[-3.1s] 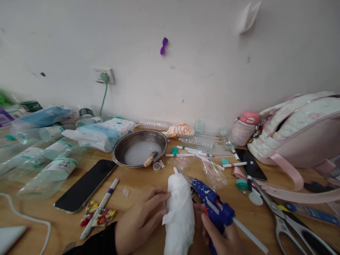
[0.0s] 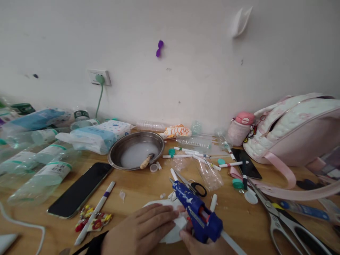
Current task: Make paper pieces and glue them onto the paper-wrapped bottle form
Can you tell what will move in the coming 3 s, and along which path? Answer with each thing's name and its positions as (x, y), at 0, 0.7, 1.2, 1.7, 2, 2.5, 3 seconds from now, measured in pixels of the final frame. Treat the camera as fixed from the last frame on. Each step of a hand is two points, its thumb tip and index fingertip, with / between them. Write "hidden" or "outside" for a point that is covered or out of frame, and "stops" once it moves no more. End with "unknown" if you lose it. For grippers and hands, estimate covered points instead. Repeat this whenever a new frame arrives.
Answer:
blue hot glue gun: hidden hidden (196, 208) (201, 204) (204, 201) stops
left hand: (163, 240)/(181, 226) (146, 221)/(154, 225) outside/(168, 225) (157, 234)/(165, 225) (154, 225)/(160, 216) (154, 217)/(158, 219) outside/(173, 240)

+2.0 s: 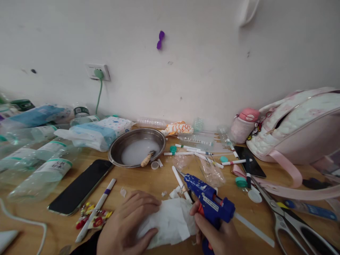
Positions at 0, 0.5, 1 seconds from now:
left hand: (155, 225)/(162, 216) (156, 217)/(160, 219) outside/(176, 241)

